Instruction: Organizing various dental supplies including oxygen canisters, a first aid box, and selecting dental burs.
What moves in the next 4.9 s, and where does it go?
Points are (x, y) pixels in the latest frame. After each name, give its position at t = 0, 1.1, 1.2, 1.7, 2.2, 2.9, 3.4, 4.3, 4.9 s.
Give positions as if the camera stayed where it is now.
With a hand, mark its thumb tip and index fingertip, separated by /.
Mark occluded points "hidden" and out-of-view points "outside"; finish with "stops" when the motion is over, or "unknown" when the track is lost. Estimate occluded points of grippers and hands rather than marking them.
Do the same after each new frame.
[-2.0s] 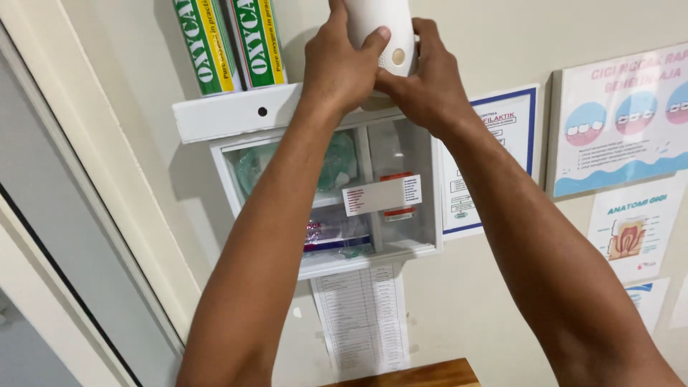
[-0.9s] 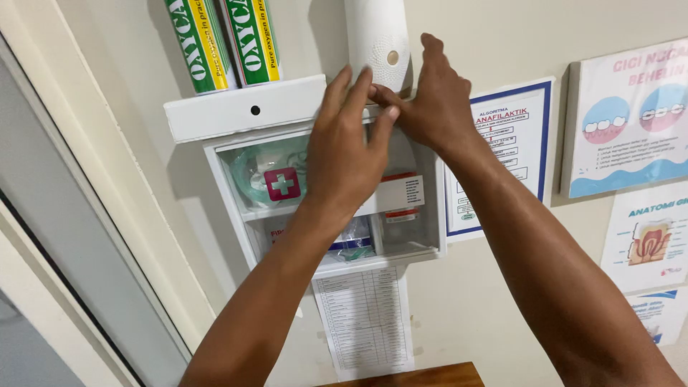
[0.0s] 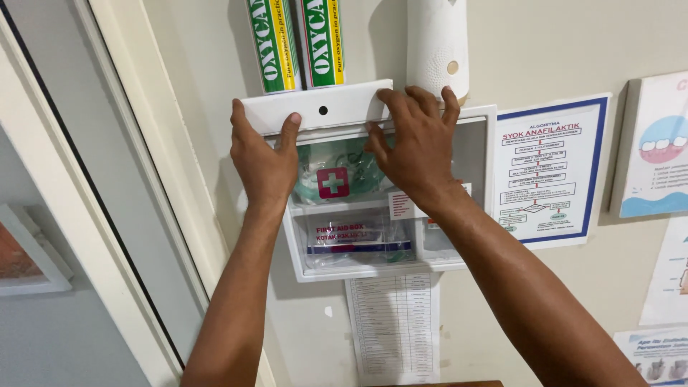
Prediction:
left hand: (297, 116)/(234, 101) outside outside unknown
right hand: (371, 126)/(382, 96) outside outside unknown

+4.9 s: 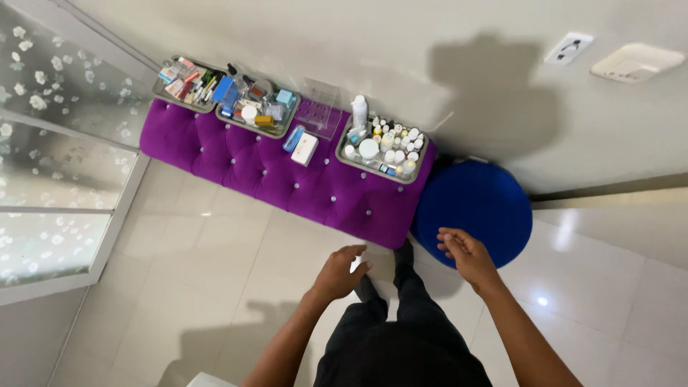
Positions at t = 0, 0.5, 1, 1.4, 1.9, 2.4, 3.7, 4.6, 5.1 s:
clear acrylic stand with holes: (319, 109) (319, 109) (319, 109) (319, 109) (319, 109) (319, 109) (276, 129) (225, 158) (234, 162)
left hand: (368, 264)/(364, 246) (364, 187)/(360, 177) (352, 167)/(349, 156) (333, 186)/(328, 176) (313, 187)/(308, 179) (293, 207)/(290, 204) (237, 150)/(248, 144) (206, 167)/(207, 165) (215, 170)/(217, 170)
right hand: (447, 235)/(439, 231) (447, 170)/(441, 172) (413, 158)/(407, 159) (402, 162)/(397, 163) (362, 130)/(358, 134) (335, 106)/(337, 104) (302, 105)/(293, 102) (299, 126)/(294, 121) (295, 129)/(308, 121)

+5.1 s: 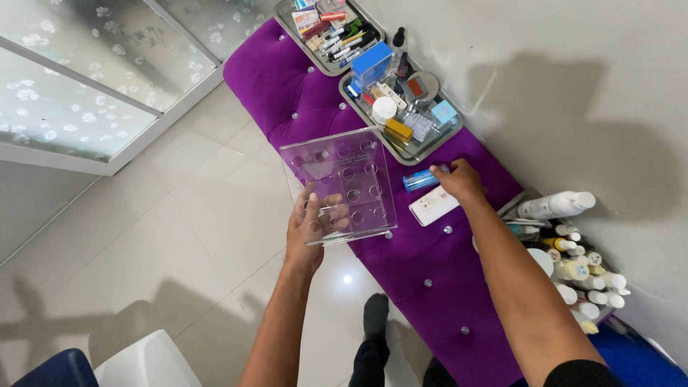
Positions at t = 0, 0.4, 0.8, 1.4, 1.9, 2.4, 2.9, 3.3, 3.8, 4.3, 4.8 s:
clear acrylic stand with holes: (340, 186) (329, 187) (311, 199) outside outside hidden hidden hidden hidden hidden outside
small blue cylindrical container: (424, 178) (428, 172) (420, 181) hidden hidden hidden hidden hidden hidden hidden outside
left hand: (313, 195)/(311, 183) (303, 196)/(303, 186) (273, 221)/(277, 205) outside unknown
right hand: (433, 167)/(453, 164) (431, 167)/(446, 156) (429, 187)/(440, 148) unknown

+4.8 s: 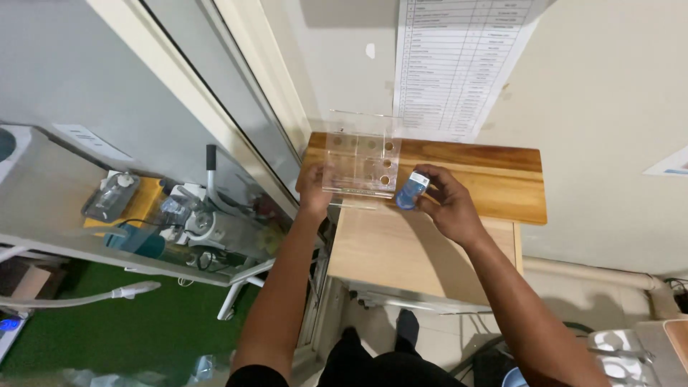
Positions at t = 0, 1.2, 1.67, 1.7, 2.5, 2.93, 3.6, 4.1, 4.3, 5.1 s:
clear acrylic stand with holes: (362, 158) (354, 136) (363, 139) (363, 139) (358, 130) (358, 129) (358, 128) (362, 132) stops
small blue cylindrical container: (412, 190) (388, 147) (393, 147) (393, 147) (390, 144) (398, 160) (329, 172) (313, 166) (312, 155) (318, 133)
left hand: (327, 165)/(331, 166) (341, 141)/(342, 139) (345, 145)/(343, 139) (345, 145)/(344, 139) (351, 168)/(339, 138) (352, 177)/(331, 151) (340, 191)/(327, 172) (324, 182)/(311, 165) (323, 170)/(310, 155) (328, 150)/(310, 123)
right hand: (416, 202)/(418, 172) (391, 158)/(396, 133) (396, 156)/(403, 133) (396, 157)/(403, 133) (387, 158)/(394, 137) (397, 174)/(408, 151) (357, 183)/(363, 165) (375, 169)/(375, 161) (377, 170)/(377, 166) (371, 177)/(373, 173)

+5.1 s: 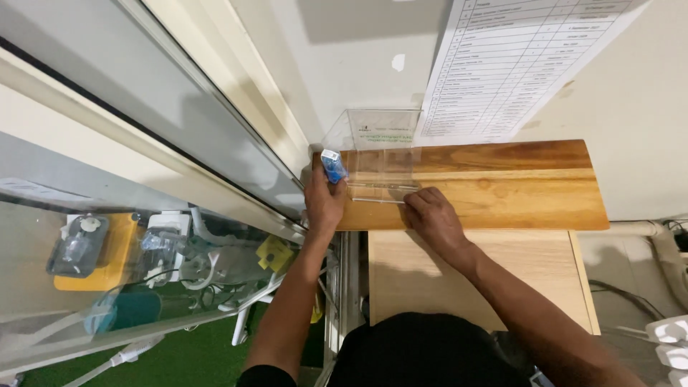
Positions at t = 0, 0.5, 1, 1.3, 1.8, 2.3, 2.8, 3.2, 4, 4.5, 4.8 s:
small blue cylindrical container: (333, 166) (334, 164) (344, 155) (344, 154) (346, 152) (348, 151) (348, 151) hidden hidden hidden hidden
left hand: (345, 179)/(318, 151) (345, 177)/(325, 157) (357, 171)/(339, 157) (357, 169)/(339, 155) (355, 169)/(340, 153) (347, 261)/(329, 250) outside outside outside outside outside
right hand: (406, 208)/(408, 202) (412, 202)/(414, 195) (412, 201)/(415, 195) (412, 201)/(415, 196) (412, 200)/(416, 195) (414, 203)/(420, 186) outside/(336, 382) outside outside outside outside

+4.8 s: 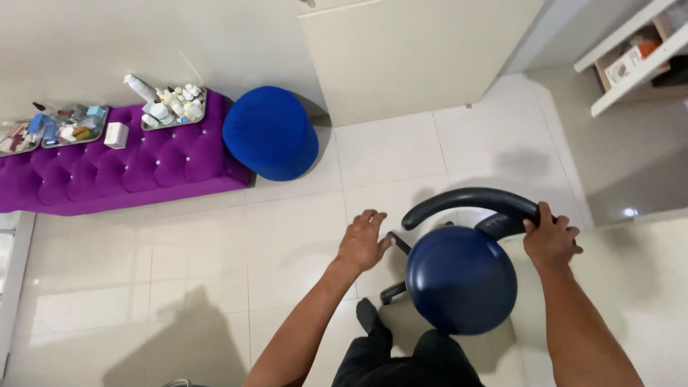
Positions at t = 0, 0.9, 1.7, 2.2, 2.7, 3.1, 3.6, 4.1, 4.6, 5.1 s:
blue wheeled stool with black backrest: (461, 279) (418, 155) (397, 128) (427, 161) stops
small white box: (116, 134) (116, 134) (116, 134) (116, 134) (116, 134) (116, 134) (115, 128) (120, 132) (133, 95) (145, 91)
left hand: (393, 237)/(383, 212) (374, 162)/(361, 148) (323, 180)/(309, 171) (239, 213)/(230, 207) (163, 169)/(158, 165) (144, 143)/(138, 141) (125, 132)/(100, 127) (122, 136)/(105, 127) (116, 94)/(98, 75) (139, 98)/(113, 76)
right hand: (526, 220)/(542, 203) (422, 58)/(422, 43) (385, 55)/(392, 33) (347, 202)/(350, 202) (238, 132)/(246, 136) (185, 112)/(192, 114) (155, 110)/(164, 115) (158, 114)/(165, 118) (134, 88)/(143, 92) (142, 81)/(151, 81)

